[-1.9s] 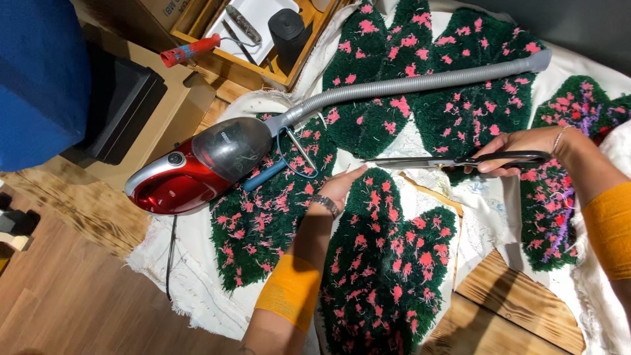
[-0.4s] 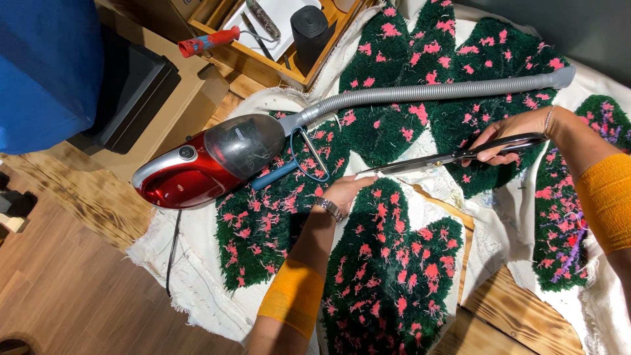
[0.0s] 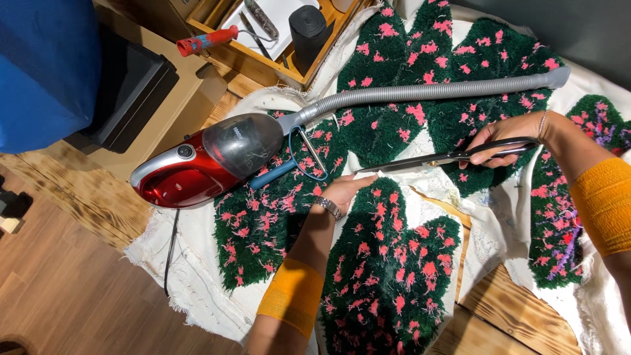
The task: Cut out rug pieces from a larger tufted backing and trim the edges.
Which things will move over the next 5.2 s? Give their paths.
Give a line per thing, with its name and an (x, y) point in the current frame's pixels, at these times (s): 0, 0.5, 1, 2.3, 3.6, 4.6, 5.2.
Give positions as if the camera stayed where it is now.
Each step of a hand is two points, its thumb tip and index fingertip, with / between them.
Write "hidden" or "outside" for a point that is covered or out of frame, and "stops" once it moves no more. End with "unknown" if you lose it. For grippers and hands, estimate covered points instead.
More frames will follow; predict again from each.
large black tailor scissors: (454, 157) (486, 199) (504, 292) (508, 285) (511, 312) stops
green and pink tufted leaf rug piece: (385, 276) (382, 293) (373, 319) outside outside outside outside
left hand: (375, 178)/(367, 177) (375, 208)/(369, 190) (369, 220)/(379, 191) (379, 267)/(382, 255) (371, 288)/(374, 258) (373, 287)/(371, 256) (367, 298)/(365, 253)
right hand: (473, 161)/(467, 170) (504, 217)/(495, 218) (502, 327)/(523, 319) (491, 292)/(488, 287) (380, 266)/(383, 266) (407, 251)/(409, 250) (415, 253)/(418, 253)

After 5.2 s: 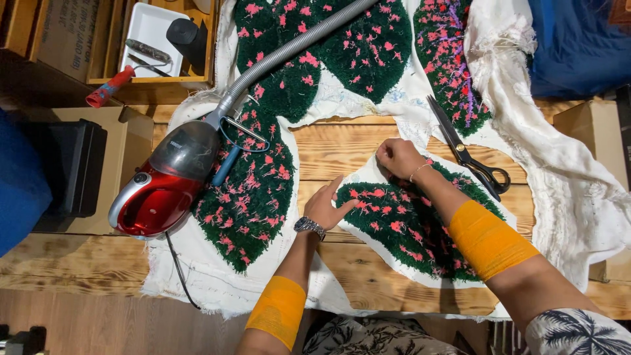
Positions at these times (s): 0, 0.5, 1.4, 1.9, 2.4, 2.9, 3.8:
red handheld vacuum with grey hose: (170, 177) (170, 177) (180, 180) (195, 189) (218, 219) (228, 215) (223, 206)
left hand: (357, 204)/(341, 175) (345, 207)/(325, 179) (171, 163)/(135, 160) (161, 180)/(155, 201) (185, 191)/(179, 199) (216, 190)/(209, 183) (220, 195)/(205, 194)
right hand: (379, 154)/(381, 155) (367, 159)/(367, 159) (400, 139)/(398, 133) (417, 138)/(411, 139) (488, 69)/(475, 77) (433, 169)/(431, 169) (568, 119)/(557, 123)

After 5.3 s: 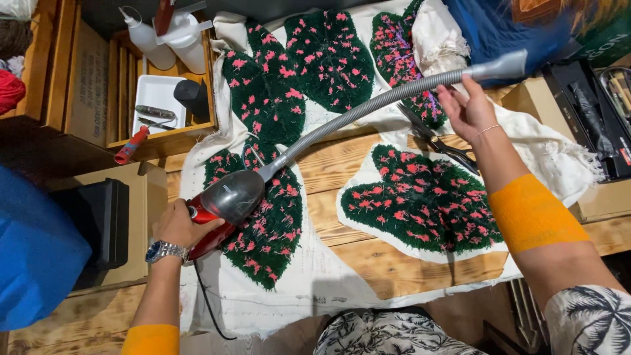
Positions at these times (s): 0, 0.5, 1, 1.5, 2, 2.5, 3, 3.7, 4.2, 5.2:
left hand: (224, 224)/(188, 210) (306, 179)/(291, 159) (378, 188)/(366, 169) (379, 187)/(375, 155) (379, 189)/(375, 156) (379, 189)/(375, 156) (379, 190)/(375, 158) (352, 191)/(345, 180) (389, 216)/(371, 183) (389, 215)/(369, 185)
right hand: (468, 74)/(451, 84) (378, 150)/(379, 148) (373, 139)/(377, 143) (368, 148)/(370, 149) (368, 142)/(372, 146) (374, 143)/(375, 145) (374, 137)/(373, 139) (391, 166)/(390, 170) (390, 169)/(393, 168) (402, 173)/(407, 167)

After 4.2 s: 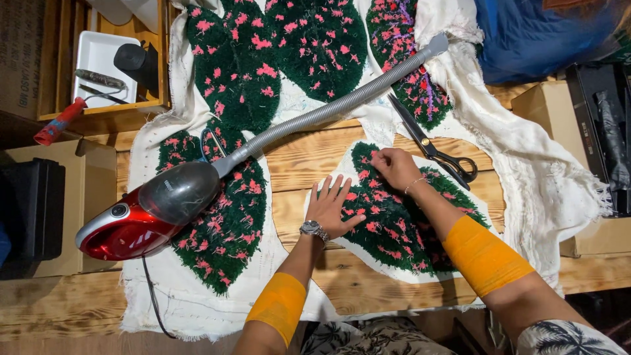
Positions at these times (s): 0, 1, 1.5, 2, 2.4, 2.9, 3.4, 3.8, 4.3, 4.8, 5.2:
red handheld vacuum with grey hose: (150, 211) (150, 211) (150, 211) (150, 211) (150, 211) (191, 214) (200, 218) (218, 238) (231, 227) (240, 216) (249, 215)
left hand: (363, 218)/(349, 178) (363, 217)/(346, 180) (360, 215)/(343, 181) (351, 211)/(337, 179) (302, 182)/(291, 159) (176, 202)/(147, 202) (177, 209)/(165, 207) (211, 213)/(202, 203) (237, 203)/(217, 193) (382, 176)/(382, 146) (381, 173)/(377, 146)
right hand: (373, 164)/(376, 164) (385, 171)/(392, 164) (444, 180)/(447, 179) (420, 200)/(414, 191) (422, 137)/(420, 136) (427, 69)/(428, 75) (485, 136)/(474, 129) (478, 181)/(469, 185) (440, 187)/(432, 179) (428, 178)/(420, 175) (421, 168)/(417, 158)

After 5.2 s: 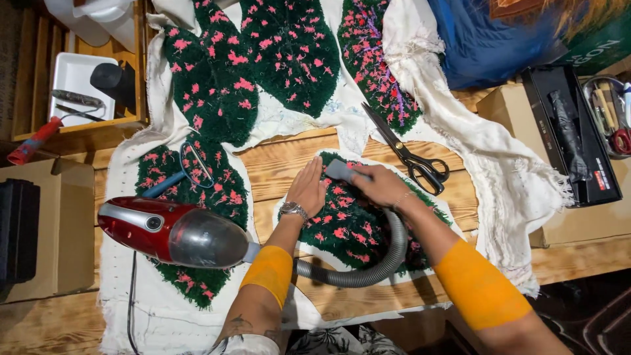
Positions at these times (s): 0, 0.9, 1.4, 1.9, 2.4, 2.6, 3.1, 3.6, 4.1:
red handheld vacuum with grey hose: (175, 234) (161, 231) (166, 227) (162, 228) (163, 230) (168, 228) (169, 231) (167, 232) (160, 239)
left hand: (322, 183)/(317, 157) (336, 192)/(332, 165) (352, 202)/(345, 169) (359, 206)/(335, 168) (390, 231)/(382, 181) (389, 234)/(382, 184) (389, 241)/(388, 194) (364, 249)/(364, 194) (339, 250)/(334, 194)
right hand: (353, 178)/(353, 168) (419, 211)/(417, 210) (436, 229)/(431, 234) (469, 242)/(457, 241) (414, 224)/(412, 216) (453, 266)/(447, 257) (435, 267)/(434, 260) (414, 260)/(411, 252) (382, 235)/(383, 229)

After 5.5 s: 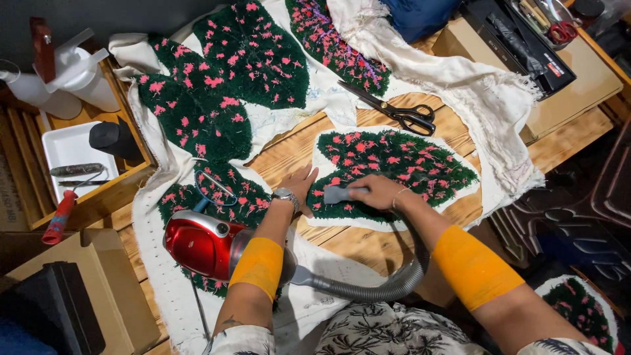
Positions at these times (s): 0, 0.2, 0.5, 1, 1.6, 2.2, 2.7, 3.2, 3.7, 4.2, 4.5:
left hand: (306, 219)/(318, 168) (307, 221)/(318, 168) (307, 220)/(318, 167) (304, 218)/(316, 166) (301, 219)/(313, 164) (303, 219)/(312, 164) (400, 223)/(388, 170) (403, 227)/(388, 173) (427, 215)/(408, 171) (446, 209)/(442, 170) (459, 205)/(458, 166)
right hand: (351, 192)/(348, 187) (375, 177)/(372, 173) (347, 188)/(345, 184) (375, 194)/(372, 191) (439, 209)/(437, 204) (451, 203)/(449, 199) (458, 226)/(453, 219) (474, 211)/(470, 204) (459, 197)/(460, 187) (497, 207)/(498, 202) (513, 218)/(512, 212)

